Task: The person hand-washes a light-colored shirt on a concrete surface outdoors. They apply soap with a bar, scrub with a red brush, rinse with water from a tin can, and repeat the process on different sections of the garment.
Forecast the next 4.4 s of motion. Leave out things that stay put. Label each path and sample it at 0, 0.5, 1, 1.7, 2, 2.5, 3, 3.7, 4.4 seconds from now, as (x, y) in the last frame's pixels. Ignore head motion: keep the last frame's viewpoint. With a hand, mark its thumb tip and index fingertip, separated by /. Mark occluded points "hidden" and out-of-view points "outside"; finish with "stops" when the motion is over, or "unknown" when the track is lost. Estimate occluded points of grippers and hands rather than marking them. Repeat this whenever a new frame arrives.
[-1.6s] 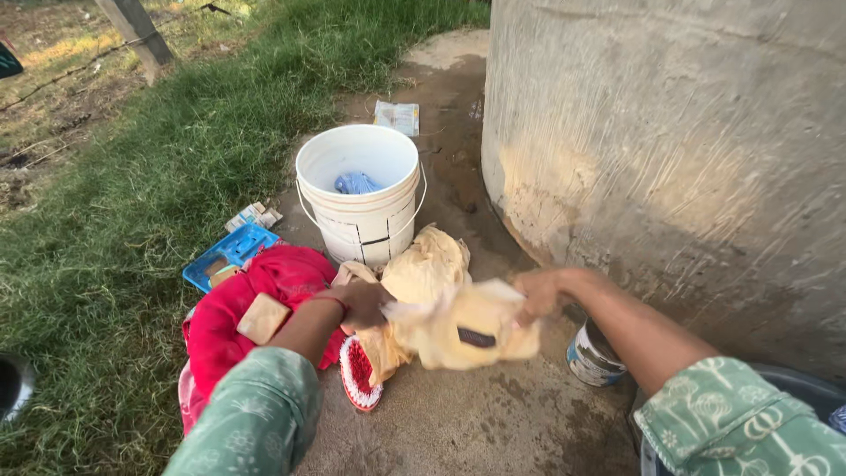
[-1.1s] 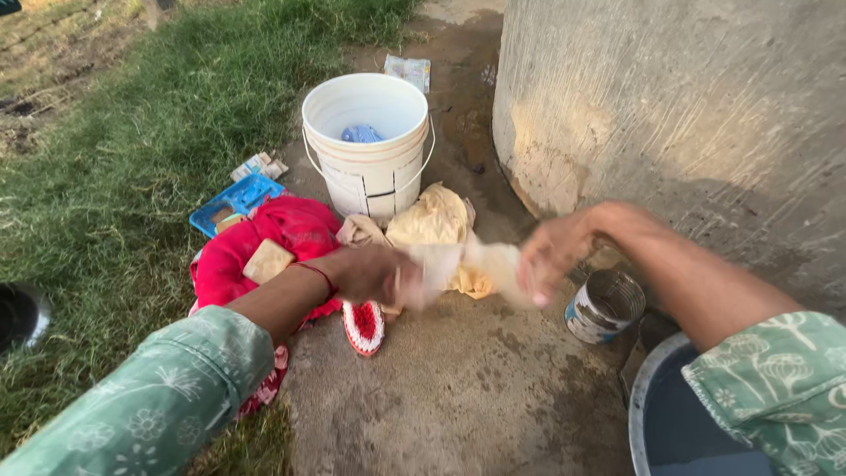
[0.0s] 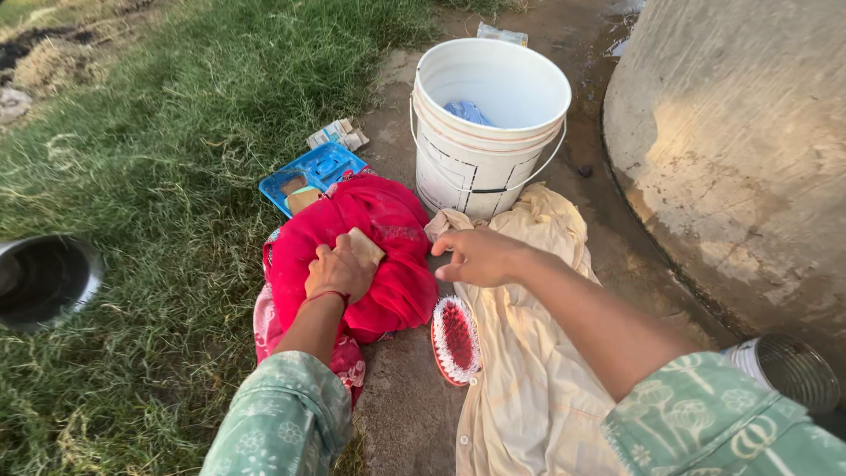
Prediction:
tan soap bar: (364, 247) (347, 245) (333, 260) (339, 292) (465, 280) (511, 339) (552, 393) stops
left hand: (373, 264)/(343, 237) (385, 244)/(328, 245) (364, 255)/(320, 264) (365, 285)/(357, 272) (478, 310)/(456, 259) (546, 404)/(558, 351) (576, 360)/(577, 346) (820, 435)/(819, 440) (560, 328)/(553, 328)
right hand: (439, 276)/(438, 252) (418, 290)/(423, 277) (404, 277)/(405, 276) (370, 261)/(377, 266) (470, 235)/(430, 266) (562, 330)/(545, 349) (677, 331)/(655, 340) outside (720, 346)/(704, 333)

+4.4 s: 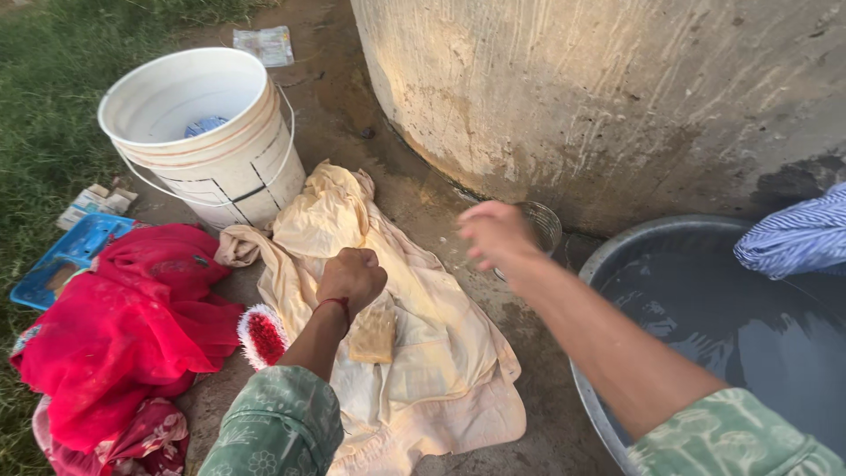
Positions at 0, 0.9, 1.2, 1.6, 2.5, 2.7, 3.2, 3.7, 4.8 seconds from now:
pale yellow shirt: (390, 331) (390, 331) (390, 331) (390, 331) (380, 291) (383, 285) (379, 284) (371, 289) (363, 285)
tan soap bar: (371, 333) (371, 333) (371, 333) hidden hidden hidden (325, 354) (288, 350) hidden
left hand: (377, 270)/(374, 273) (432, 206)/(438, 193) (357, 236)/(359, 245) (419, 328)/(403, 309) (378, 381)/(368, 344) (373, 387)/(375, 335) (348, 383)/(360, 340) (315, 368)/(337, 340) (356, 309)/(353, 288)
right hand: (468, 224)/(460, 219) (409, 160)/(414, 188) (377, 219)/(382, 215) (398, 302)/(390, 299) (334, 297)/(319, 284) (321, 315)/(287, 308) (329, 306)/(324, 307) (321, 292)/(299, 292) (380, 245)/(368, 229)

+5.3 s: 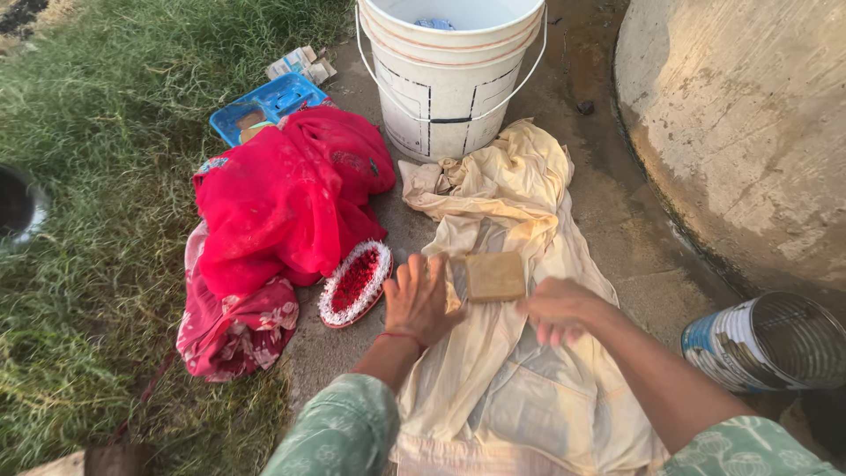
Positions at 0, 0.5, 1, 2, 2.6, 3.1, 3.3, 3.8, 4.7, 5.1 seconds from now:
pale yellow shirt: (509, 311) (509, 338) (522, 314) stops
tan soap bar: (494, 276) (494, 276) (490, 281) (485, 288) hidden hidden hidden (485, 309) (500, 308) (537, 294)
left hand: (463, 320)/(441, 262) (374, 343)/(359, 325) (508, 344)/(525, 306) (487, 309)/(490, 274) (505, 340)/(502, 308) (509, 327)/(510, 285) (536, 311)/(559, 301) (495, 296)/(482, 270) (481, 331)/(487, 284) (498, 309)/(514, 269)
right hand: (517, 310)/(536, 326) (504, 388)/(525, 385) (550, 316)/(548, 277) (567, 304)/(548, 275) (571, 327)/(542, 287) (575, 330)/(544, 295) (576, 319)/(550, 292) (586, 322)/(557, 289) (577, 326)/(554, 289) (581, 324)/(563, 292)

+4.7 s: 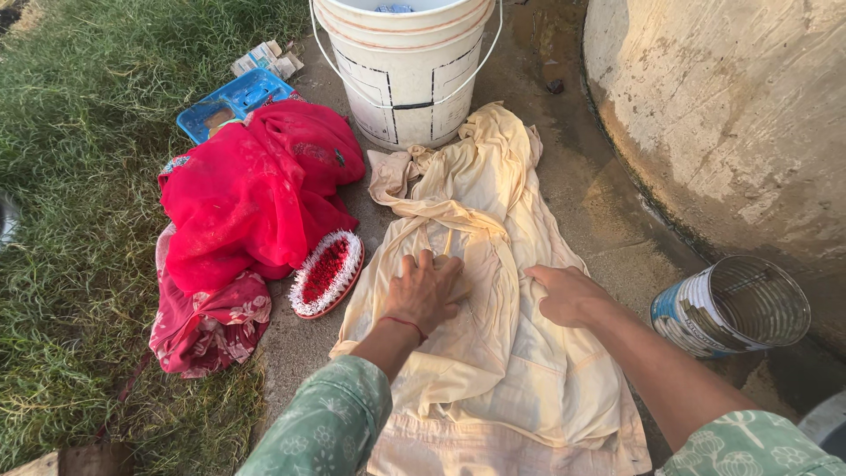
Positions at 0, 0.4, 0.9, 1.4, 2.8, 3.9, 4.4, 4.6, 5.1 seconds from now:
pale yellow shirt: (486, 291) (486, 291) (490, 306) (487, 303) (486, 311) (489, 310) (491, 300) (487, 299) (483, 292)
tan soap bar: (456, 284) (486, 267) (466, 272) (466, 272) (466, 272) (438, 257) (437, 254) hidden hidden
left hand: (457, 314)/(461, 268) (471, 291)/(483, 250) (434, 333)/(451, 326) (526, 341)/(515, 321) (597, 398)/(605, 406) (486, 276)/(438, 238) (465, 272)/(451, 248) (450, 277)/(436, 258) (564, 313)/(569, 294)
right hand: (552, 304)/(530, 269) (555, 301)/(536, 271) (598, 308)/(602, 294) (579, 320)/(572, 297) (619, 311)/(594, 282) (561, 245)/(560, 244) (578, 233)/(581, 219) (531, 240)/(513, 217) (589, 303)/(578, 266)

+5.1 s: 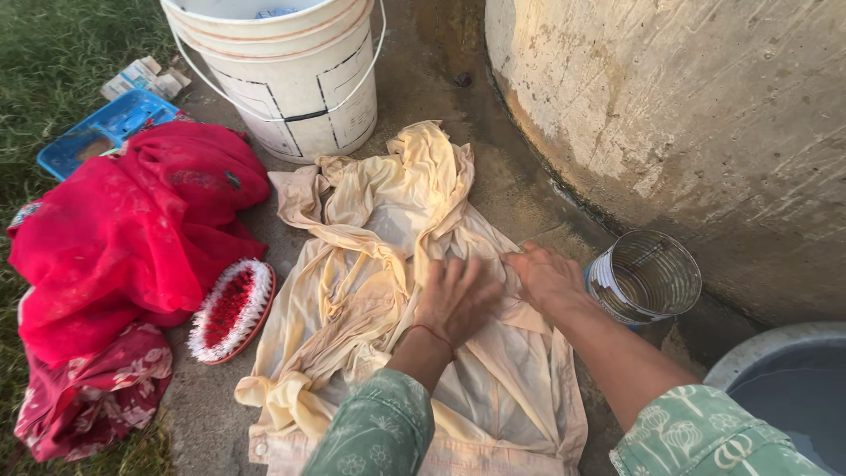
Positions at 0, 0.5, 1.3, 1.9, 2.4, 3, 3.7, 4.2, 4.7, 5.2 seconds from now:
pale yellow shirt: (416, 304) (416, 304) (416, 304) (416, 304) (416, 304) (424, 290) (409, 278) (415, 292) (426, 298) (422, 281)
tan soap bar: hidden hidden hidden (482, 318) (475, 260) (447, 232) (412, 197) (375, 176) (432, 248) (400, 215)
left hand: (495, 305)/(498, 286) (453, 290)/(448, 265) (483, 309)/(493, 264) (466, 338)/(509, 306) (458, 272)/(482, 234) (511, 290)/(500, 256) (427, 227)/(425, 183) (405, 194)/(384, 168) (437, 269)/(444, 226) (409, 253)/(420, 213)
right hand: (519, 291)/(506, 255) (516, 253)/(532, 240) (509, 255)/(524, 248) (514, 245)/(529, 243) (514, 303)/(538, 272) (532, 308)/(544, 271) (446, 245)/(463, 241) (450, 307)/(426, 289) (492, 248)/(486, 238) (465, 192)/(468, 186)

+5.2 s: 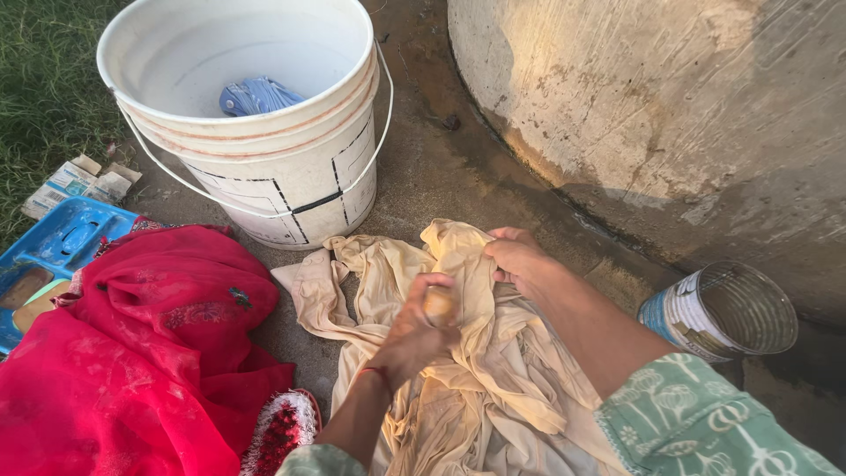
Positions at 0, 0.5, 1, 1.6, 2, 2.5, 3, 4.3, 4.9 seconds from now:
pale yellow shirt: (456, 357) (462, 358) (465, 356) (477, 369) (459, 378) (466, 380) (468, 388) (463, 390) (464, 375)
tan soap bar: (439, 303) (382, 279) (442, 301) (398, 271) hidden hidden hidden hidden hidden
left hand: (456, 343)/(452, 289) (419, 297)/(393, 258) (463, 323)/(449, 286) (416, 289)/(404, 265) (333, 242)/(304, 246) (444, 317)/(432, 293) (462, 354)/(486, 323) (422, 364)/(418, 335) (410, 385)/(411, 345)
right hand: (484, 249)/(481, 240) (474, 241)/(469, 233) (478, 265)/(480, 234) (514, 206)/(511, 190) (481, 336)/(461, 318) (506, 362)/(503, 356) (514, 351)/(509, 325) (448, 313)/(447, 287) (481, 298)/(493, 279)

